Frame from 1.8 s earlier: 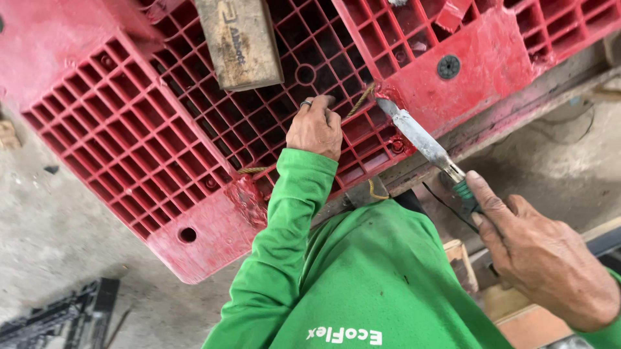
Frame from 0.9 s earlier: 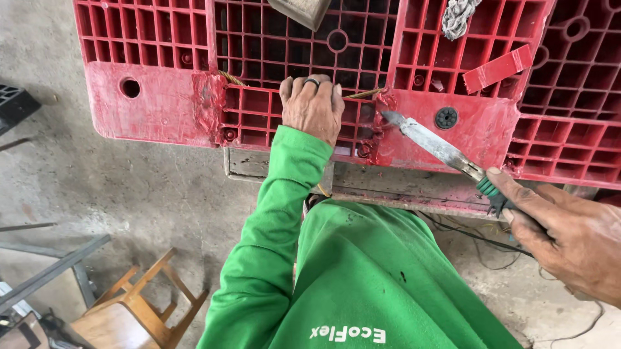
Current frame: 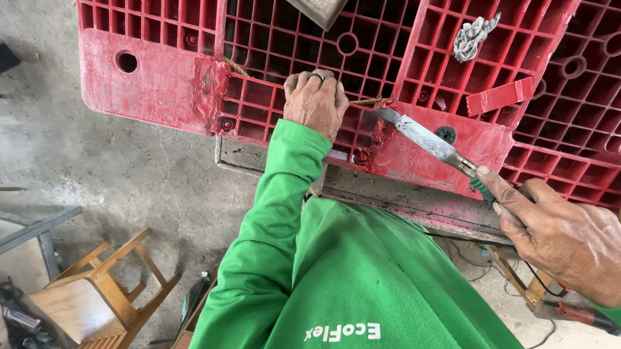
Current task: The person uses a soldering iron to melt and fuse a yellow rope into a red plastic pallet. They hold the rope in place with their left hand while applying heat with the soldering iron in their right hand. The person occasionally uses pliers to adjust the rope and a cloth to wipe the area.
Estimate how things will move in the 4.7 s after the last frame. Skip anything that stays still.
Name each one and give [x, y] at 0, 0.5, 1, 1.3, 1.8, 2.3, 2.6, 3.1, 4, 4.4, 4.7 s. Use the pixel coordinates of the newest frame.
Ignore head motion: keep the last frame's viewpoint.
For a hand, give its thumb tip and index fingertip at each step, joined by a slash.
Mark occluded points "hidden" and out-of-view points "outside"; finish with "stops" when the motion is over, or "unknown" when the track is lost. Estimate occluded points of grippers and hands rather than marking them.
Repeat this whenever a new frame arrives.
soldering iron with green handle: [458, 161] [465, 162] [467, 160] [464, 152] [471, 153] [473, 155] [476, 157] [464, 152] [459, 160] [458, 163] [458, 167]
right hand: [499, 219]/[487, 174] [517, 212]/[501, 175] [515, 210]/[504, 171] [520, 195]/[497, 156] [525, 189]/[500, 154] [533, 189]/[503, 155] [536, 193]/[513, 159] [526, 183]/[492, 149] [510, 204]/[493, 167] [511, 208]/[486, 168] [513, 211]/[486, 171]

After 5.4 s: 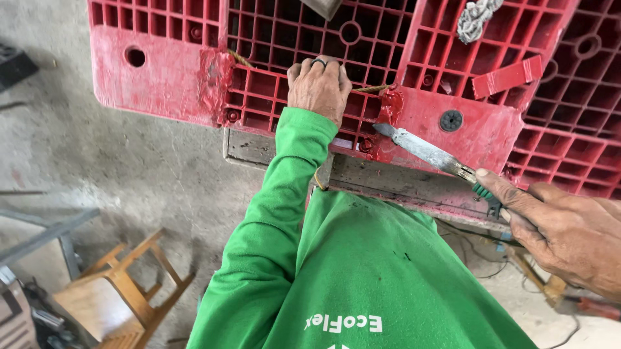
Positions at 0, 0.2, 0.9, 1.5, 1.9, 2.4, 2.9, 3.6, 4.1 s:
soldering iron with green handle: [454, 168] [451, 175] [425, 185] [423, 186] [423, 184] [435, 166] [438, 193] [437, 193] [431, 193]
left hand: [345, 69]/[336, 76] [350, 66]/[339, 75] [360, 67]/[347, 74] stops
right hand: [510, 220]/[487, 179] [494, 236]/[477, 189] [428, 250]/[443, 196] [424, 249]/[441, 197] [422, 244]/[441, 196] [436, 227]/[455, 178] [449, 255]/[458, 209] [452, 252]/[458, 205] [450, 256]/[456, 211]

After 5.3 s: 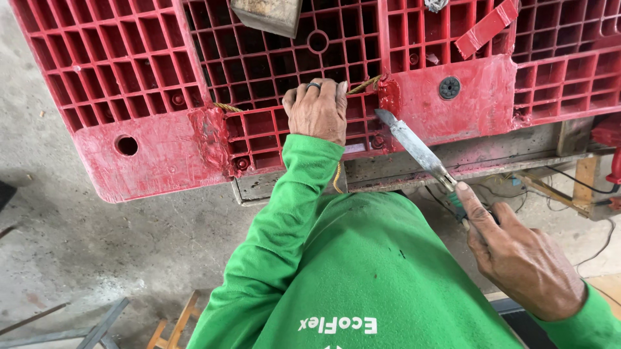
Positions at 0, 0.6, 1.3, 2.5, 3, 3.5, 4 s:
soldering iron with green handle: [439, 172] [435, 168] [438, 159] [453, 121] [468, 145] [477, 148] [455, 165]
right hand: [464, 235]/[460, 180] [452, 226]/[457, 177] [453, 219]/[460, 167] [511, 182]/[480, 134] [513, 190]/[495, 147] [524, 198]/[505, 156] [500, 217]/[486, 171]

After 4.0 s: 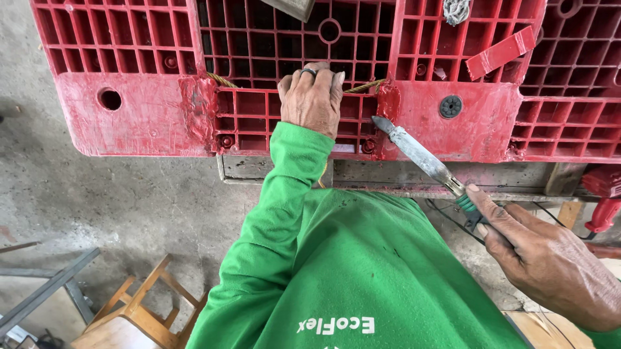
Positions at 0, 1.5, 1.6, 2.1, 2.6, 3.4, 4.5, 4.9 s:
soldering iron with green handle: [446, 178] [445, 167] [438, 172] [464, 155] [505, 158] outside outside [579, 206]
crumpled gray rag: [456, 10] [456, 10] [456, 10] outside [458, 1] [453, 180] outside hidden
left hand: [343, 74]/[330, 79] [350, 70]/[338, 70] [350, 69]/[340, 69] outside outside [497, 207]/[503, 183] outside outside
right hand: [481, 237]/[476, 190] [460, 228]/[465, 179] [453, 231]/[459, 181] [468, 222]/[484, 184] [503, 219]/[516, 181] [567, 333]/[572, 328] outside [571, 191]/[571, 188]

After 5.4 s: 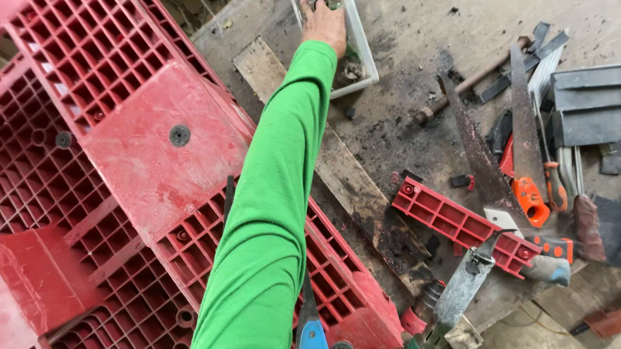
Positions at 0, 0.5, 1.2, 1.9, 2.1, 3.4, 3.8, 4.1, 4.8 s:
soldering iron with green handle: [434, 306] [441, 309] outside outside outside outside outside outside outside
green cloth: [328, 4] [319, 13] [258, 252] outside outside outside outside outside outside
left hand: [333, 29]/[339, 15] outside unknown

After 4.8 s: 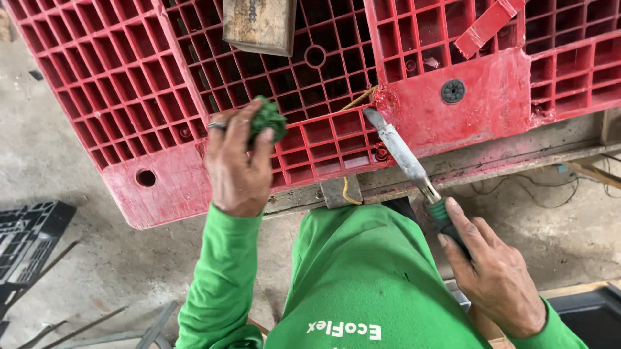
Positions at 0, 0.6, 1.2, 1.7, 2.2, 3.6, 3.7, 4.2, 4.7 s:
soldering iron with green handle: [422, 182] [420, 170] [425, 168] [428, 159] [432, 159] [453, 166] [454, 161] [459, 144] [460, 144]
green cloth: [266, 121] [220, 155] [199, 156] stops
left hand: [264, 131]/[255, 105] [228, 170]/[223, 147] [269, 154]/[242, 121] [328, 105]/[321, 107] [329, 99]/[320, 104] stops
right hand: [445, 243]/[453, 198] [432, 230]/[441, 186] [449, 229]/[448, 180] [460, 220]/[450, 173] [462, 218]/[458, 169] [487, 235]/[487, 180] [493, 232]/[489, 176] [505, 218]/[481, 157] [498, 205]/[486, 152]

